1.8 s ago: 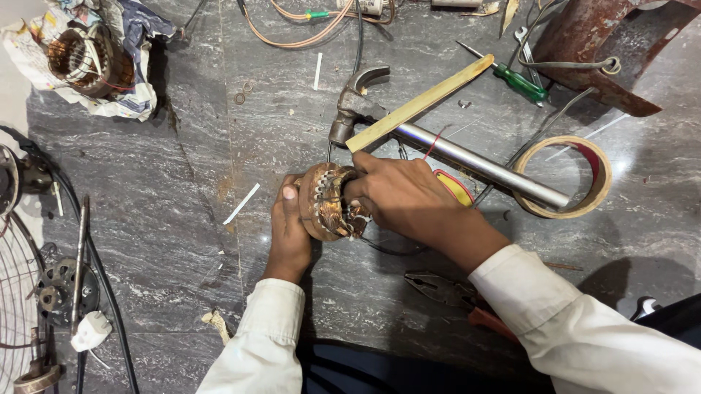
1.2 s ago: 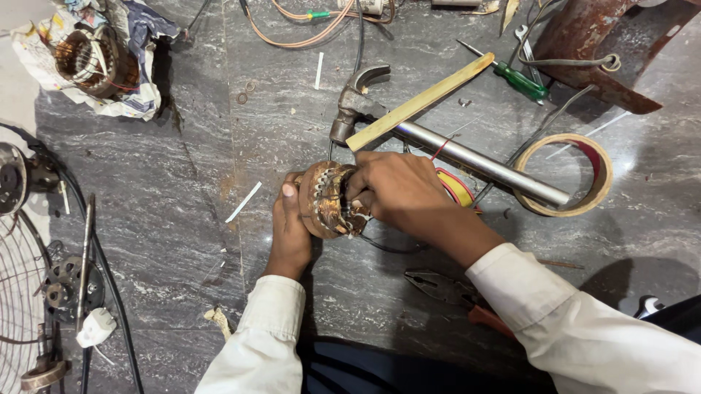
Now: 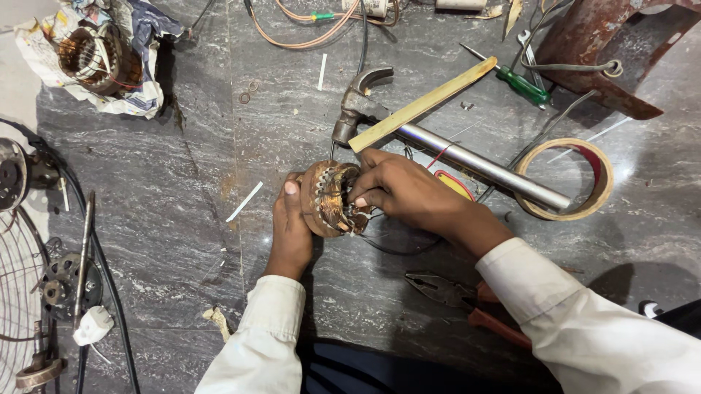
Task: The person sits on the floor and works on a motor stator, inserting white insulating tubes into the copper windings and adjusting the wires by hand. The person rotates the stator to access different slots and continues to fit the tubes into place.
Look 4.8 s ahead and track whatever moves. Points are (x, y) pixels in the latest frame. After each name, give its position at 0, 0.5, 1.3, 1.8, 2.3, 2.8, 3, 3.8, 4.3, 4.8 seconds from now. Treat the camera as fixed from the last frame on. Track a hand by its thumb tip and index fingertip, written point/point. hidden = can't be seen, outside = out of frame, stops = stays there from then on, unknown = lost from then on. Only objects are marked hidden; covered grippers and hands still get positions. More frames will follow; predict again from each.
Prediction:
right hand: (359, 207)/(350, 199) (353, 204)/(353, 193) (357, 199)/(359, 189) (360, 197)/(357, 187) (363, 210)/(357, 200) (358, 195)/(364, 196) (362, 195)/(366, 195) (360, 199)/(368, 201) (360, 191)/(361, 193) (361, 190)/(363, 193)

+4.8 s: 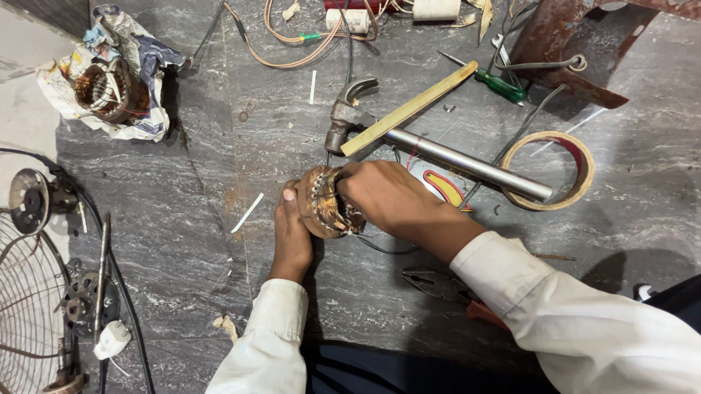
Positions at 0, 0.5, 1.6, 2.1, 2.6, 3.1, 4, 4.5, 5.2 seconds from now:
right hand: (353, 194)/(356, 198) (353, 191)/(358, 202) (359, 195)/(347, 193) (361, 199)/(348, 196) (360, 200)/(360, 202) (357, 208)/(354, 200) (354, 216)/(357, 185) (352, 204)/(355, 192) (353, 208)/(351, 201)

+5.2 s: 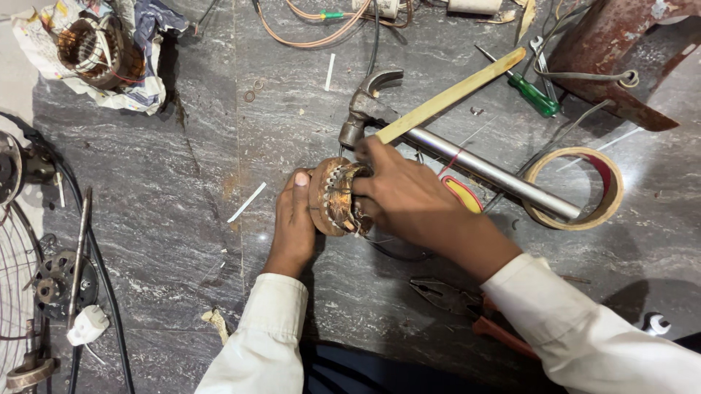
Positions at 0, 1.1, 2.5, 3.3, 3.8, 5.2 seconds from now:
small white insulating sleeve: hidden hidden (296, 168) (300, 223) (417, 256) (415, 246)
left hand: (296, 173)/(328, 180) (298, 173)/(316, 191) (288, 169)/(298, 172) (301, 239)/(296, 222) (416, 267)/(410, 251) (413, 254)/(419, 252)
right hand: (366, 204)/(364, 197) (357, 204)/(358, 193) (380, 210)/(394, 198) (440, 200)/(455, 194) (424, 261)/(416, 250) (428, 249)/(429, 237)

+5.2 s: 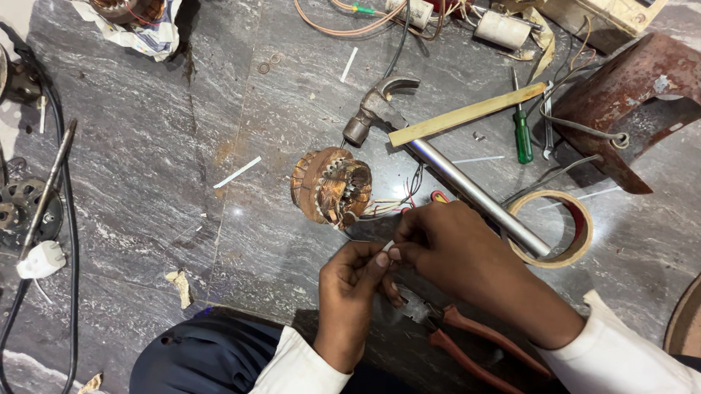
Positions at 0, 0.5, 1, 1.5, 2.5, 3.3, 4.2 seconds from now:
small white insulating sleeve: (388, 247) (379, 250) (378, 248) (367, 240) (358, 186) (366, 185) (355, 202)
left hand: (384, 255)/(389, 253) (377, 257)/(379, 257) (377, 257)/(376, 257) (364, 250)/(363, 247) (333, 191)/(332, 173) (319, 174)/(316, 154) (314, 167)/(331, 152)
right hand: (401, 252)/(403, 240) (384, 251)/(397, 253) (390, 254)/(391, 248) (377, 246)/(374, 238) (363, 201)/(367, 186) (384, 193)/(382, 189) (366, 212)/(369, 204)

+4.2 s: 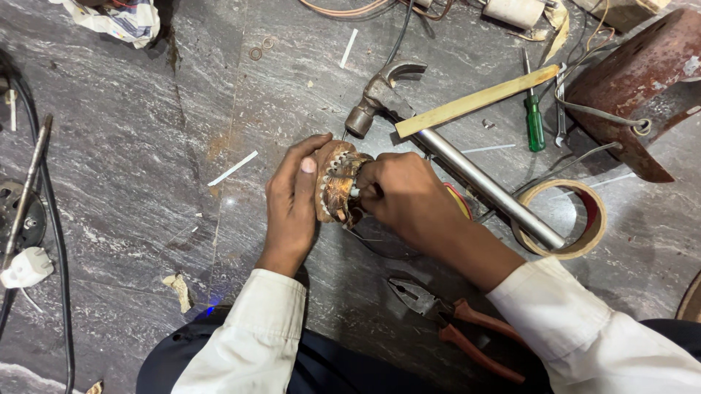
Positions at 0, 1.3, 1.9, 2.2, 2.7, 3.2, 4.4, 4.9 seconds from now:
left hand: (309, 156)/(327, 138) (309, 153)/(324, 141) (300, 152)/(323, 140) (298, 154)/(322, 140) (296, 155)/(324, 142) stops
right hand: (367, 202)/(369, 194) (357, 196)/(363, 189) (359, 196)/(357, 191) (371, 190)/(360, 188) (371, 193)/(363, 191) (362, 197)/(393, 178) (355, 197)/(369, 189) (356, 194)/(364, 192)

